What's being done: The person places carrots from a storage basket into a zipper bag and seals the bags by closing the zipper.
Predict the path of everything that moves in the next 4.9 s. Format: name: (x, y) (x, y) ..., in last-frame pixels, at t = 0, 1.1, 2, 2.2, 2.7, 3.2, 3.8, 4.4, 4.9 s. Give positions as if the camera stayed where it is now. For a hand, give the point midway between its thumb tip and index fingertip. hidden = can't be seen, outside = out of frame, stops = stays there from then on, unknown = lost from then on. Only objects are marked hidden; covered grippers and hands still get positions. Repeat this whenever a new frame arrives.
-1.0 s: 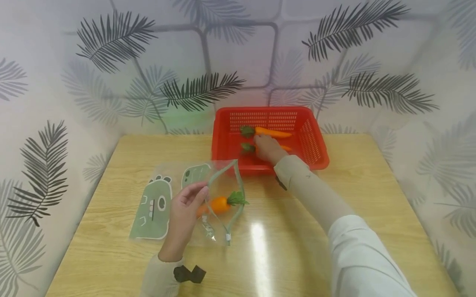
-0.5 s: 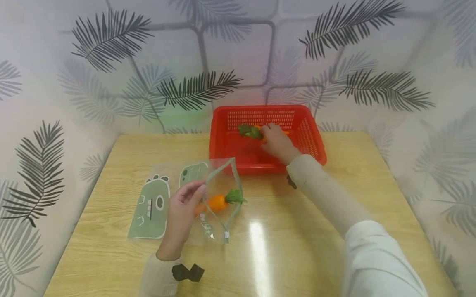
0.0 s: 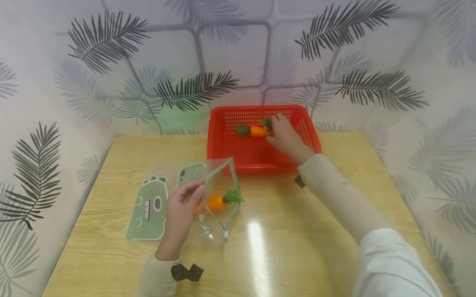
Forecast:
orange toy carrot with green leaves: (262, 130) (268, 135) (270, 163) (265, 170) (249, 192) (241, 204) (235, 209) (231, 213) (227, 215)
right hand: (266, 133) (275, 137) (281, 159) (277, 166) (262, 184) (254, 197) (248, 202) (243, 206) (239, 207)

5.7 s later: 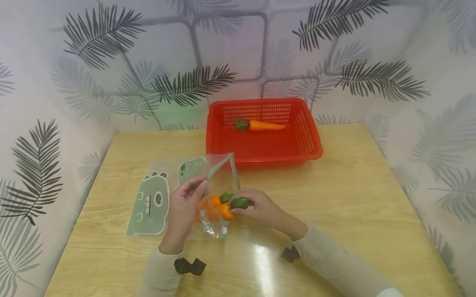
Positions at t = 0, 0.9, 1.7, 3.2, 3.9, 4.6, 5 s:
orange toy carrot with green leaves: (221, 210) (203, 211) stops
orange toy carrot with green leaves: (260, 126) (260, 126) (260, 126) (260, 126) (252, 125) (251, 129) (252, 133)
left hand: (210, 179) (206, 177) (205, 178) (203, 179) stops
right hand: (233, 204) (251, 182) (259, 148) (250, 123) (251, 129) (251, 133) (252, 136)

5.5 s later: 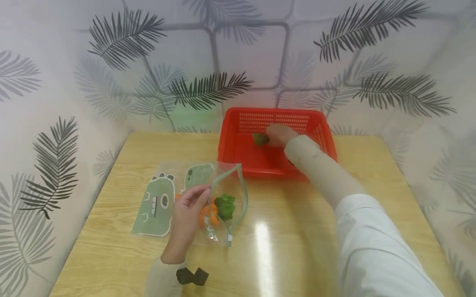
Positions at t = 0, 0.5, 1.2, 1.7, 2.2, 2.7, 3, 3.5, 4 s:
orange toy carrot with green leaves: (270, 140) (280, 141) (275, 129) (273, 141) (267, 160) (266, 177) (269, 177) (258, 184) (251, 187)
right hand: (268, 144) (270, 141) (270, 137) (271, 145) (269, 163) (270, 177) (275, 177) (265, 182) (260, 186)

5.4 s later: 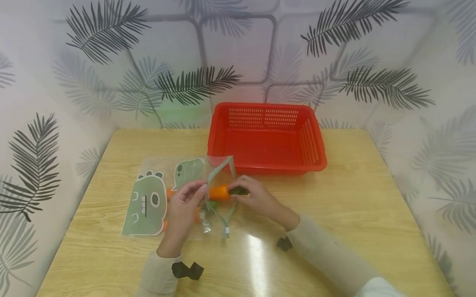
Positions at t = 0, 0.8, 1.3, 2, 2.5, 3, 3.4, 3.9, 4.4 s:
clear zipper bag with green cartoon print: (180, 196) (180, 197) (181, 197) (192, 200) (193, 201) (193, 200) (193, 200) (203, 207) (234, 217)
orange toy carrot with green leaves: (198, 215) hidden hidden (200, 222) (198, 222) (197, 222) (198, 222) (196, 224) (216, 233)
orange toy carrot with green leaves: (219, 193) (214, 196) (215, 197) (222, 203) (222, 204) (222, 206) (223, 207) (219, 213) (235, 217)
left hand: (210, 182) (211, 183) (211, 182) (212, 183) (212, 183) (213, 183) (213, 183) (209, 185) (220, 214)
right hand: (232, 191) (222, 196) (237, 184) (248, 170) (243, 173) (244, 178) (243, 183) (250, 174) (269, 160)

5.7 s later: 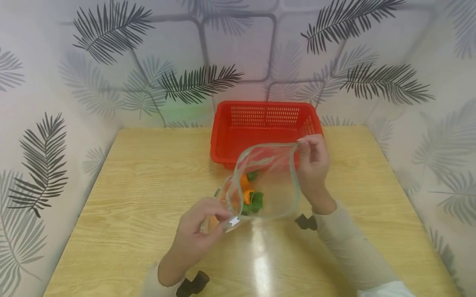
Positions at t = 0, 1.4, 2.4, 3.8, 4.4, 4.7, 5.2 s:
clear zipper bag with green cartoon print: (259, 188) (255, 195) (256, 190) (257, 206) (258, 207) (258, 206) (259, 199)
orange toy carrot with green leaves: (247, 192) (285, 214) (283, 211) (275, 227) (276, 226) (277, 224) (282, 219)
left hand: (231, 214) (192, 180) (192, 175) (212, 184) stops
right hand: (296, 142) (319, 142) (314, 132) (210, 179) (216, 182) (223, 180) (247, 174)

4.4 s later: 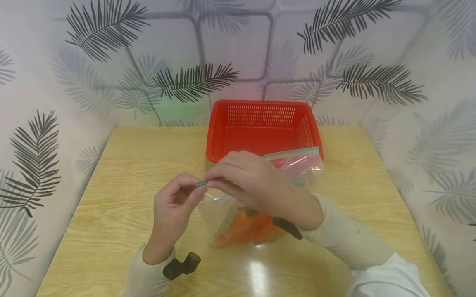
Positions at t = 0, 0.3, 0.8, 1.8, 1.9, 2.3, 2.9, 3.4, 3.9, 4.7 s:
clear zipper bag with green cartoon print: (253, 206) (253, 205) (254, 199) (255, 196) (255, 195) (256, 197) (252, 196) (237, 190) (196, 173) (155, 144)
orange toy carrot with green leaves: (238, 225) (238, 225) (239, 225) (241, 225) (241, 225) (243, 225) (239, 225) (221, 222) (186, 203) (149, 176)
orange toy carrot with green leaves: (254, 225) (254, 225) (254, 225) (258, 225) (257, 224) (259, 224) (255, 225) (239, 224) (203, 206) (165, 180)
orange toy carrot with green leaves: (271, 226) (272, 223) (277, 219) (282, 219) (281, 218) (283, 219) (279, 220) (260, 218) (221, 201) (178, 179)
left hand: (208, 185) (207, 185) (204, 185) (198, 183) (198, 183) (200, 183) (192, 178) (175, 168) (134, 144) (100, 100)
right hand: (211, 181) (218, 179) (243, 174) (303, 155) (308, 154) (315, 158) (311, 159) (299, 155) (259, 144) (199, 120)

